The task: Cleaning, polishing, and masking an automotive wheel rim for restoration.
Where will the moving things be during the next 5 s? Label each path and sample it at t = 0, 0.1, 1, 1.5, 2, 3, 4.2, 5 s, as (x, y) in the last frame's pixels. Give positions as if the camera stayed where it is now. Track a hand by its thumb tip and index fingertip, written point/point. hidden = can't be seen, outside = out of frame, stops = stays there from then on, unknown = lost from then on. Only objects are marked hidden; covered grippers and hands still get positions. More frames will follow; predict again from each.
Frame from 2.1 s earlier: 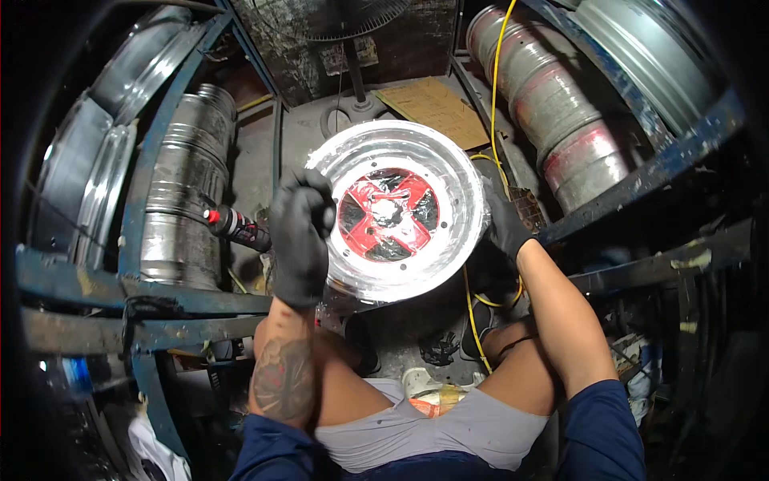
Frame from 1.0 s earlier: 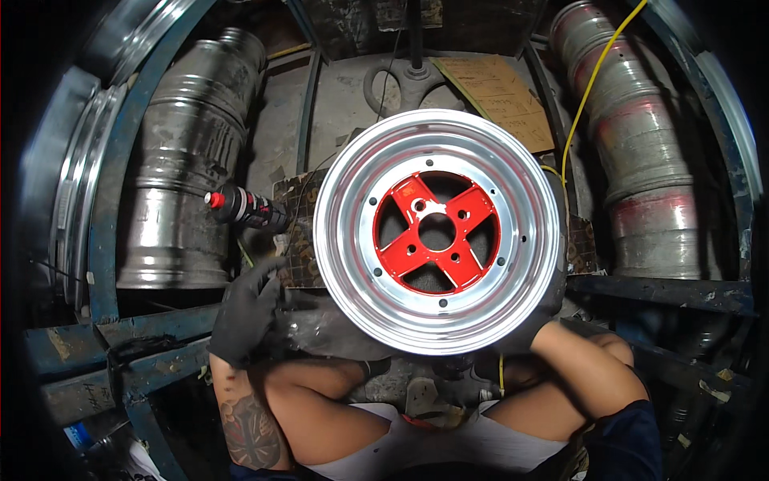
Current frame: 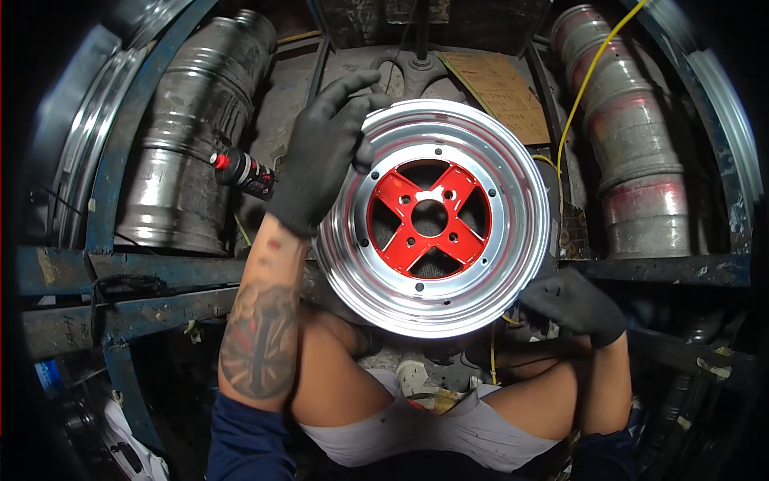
small metal valve stem: hidden hidden (467, 316) (456, 317) (464, 307) (466, 280) hidden hidden
left hand: (369, 103)/(386, 92) (390, 142)/(406, 130) (451, 321)/(463, 330) (446, 305)/(449, 336) (447, 303)/(451, 319) (451, 283)/(443, 283) (447, 276)/(453, 292) (453, 361)/(445, 362)
right hand: (524, 294)/(530, 313) (517, 274)/(521, 290) (471, 318)/(481, 311) (465, 329)/(466, 312) (469, 318)/(468, 299) (466, 292)/(460, 282) (460, 305)/(455, 293) (469, 373)/(478, 358)

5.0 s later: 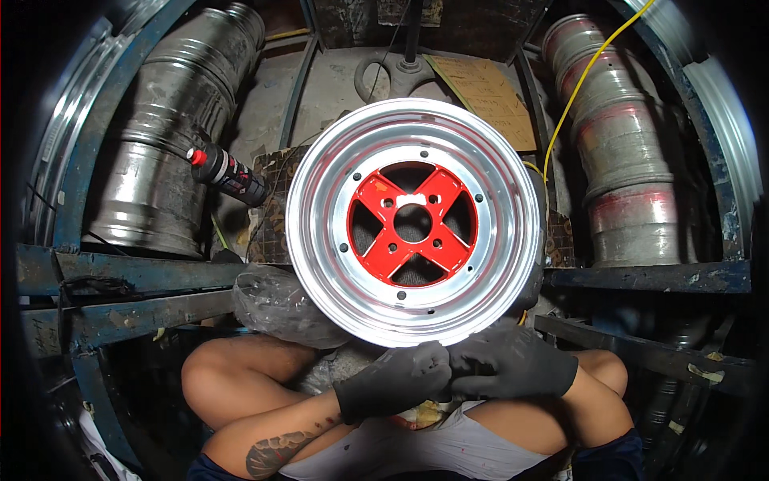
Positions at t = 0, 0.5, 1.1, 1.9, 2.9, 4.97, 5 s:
silver wheel rim with red center: (413, 224) (413, 224) (413, 224) (416, 221) (422, 231) (425, 251) (425, 251)
small metal valve stem: hidden hidden hidden (283, 238) (259, 174) (297, 262) (299, 265)
left hand: (444, 373)/(435, 373) (437, 429)/(440, 423) (460, 449)/(461, 433) (296, 197)/(303, 209) (254, 153)/(263, 163) (319, 306)/(306, 252) (328, 320)/(311, 258)
right hand: (461, 386)/(470, 369) (508, 377)/(514, 372) (619, 282)/(619, 278) (532, 193)/(528, 206) (591, 207)/(586, 183) (579, 201)/(549, 200) (578, 204)/(549, 203)

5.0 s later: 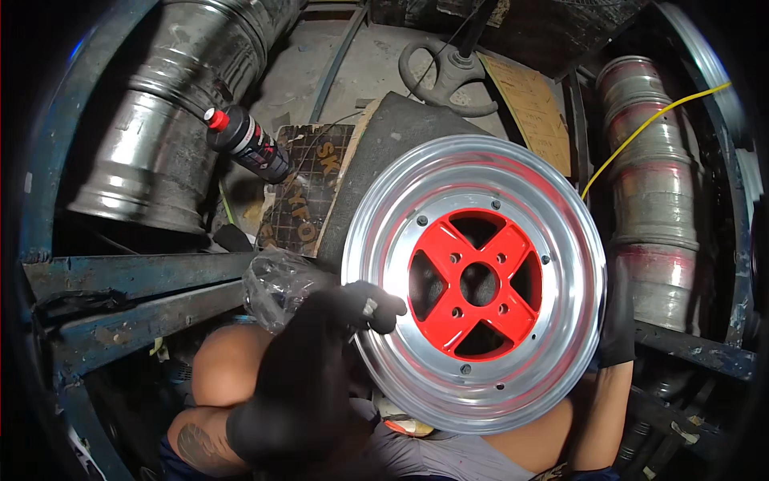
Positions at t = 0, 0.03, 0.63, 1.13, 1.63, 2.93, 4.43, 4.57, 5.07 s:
silver wheel rim with red center: (477, 285) (476, 285) (479, 289) (486, 292) (498, 306) (538, 258) (491, 329) (495, 322) (480, 313)
small metal valve stem: (368, 311) (371, 316) (372, 331) (373, 342) (360, 341) hidden (335, 282) (344, 270) (349, 274)
left hand: (391, 368)/(383, 303) (403, 386)/(391, 313) (391, 406)/(383, 330) (386, 364)/(388, 339) (353, 324)/(374, 342) (527, 246)/(512, 234) (330, 266)/(359, 268) (333, 257)/(360, 262) (351, 257)/(368, 259)
right hand: (622, 259)/(594, 249) (620, 261)/(592, 251) (606, 279)/(590, 280) (593, 278)/(584, 291) (597, 273)/(583, 281) (600, 288)/(601, 269) (640, 278)/(626, 255) (640, 292)/(627, 273) (601, 315)/(573, 303)

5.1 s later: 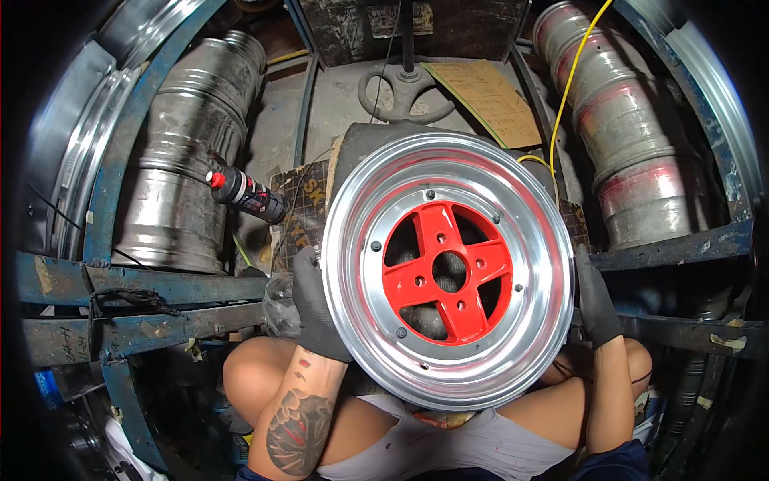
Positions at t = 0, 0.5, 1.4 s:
silver wheel rim with red center: (449, 272) (448, 274) (474, 261)
small metal valve stem: (324, 257) (324, 257) (337, 243)
left hand: (329, 248)/(343, 247) (346, 258)/(344, 249) (362, 272)/(343, 221)
right hand: (584, 249)/(557, 249) (582, 247)/(557, 241) (602, 177)/(576, 158)

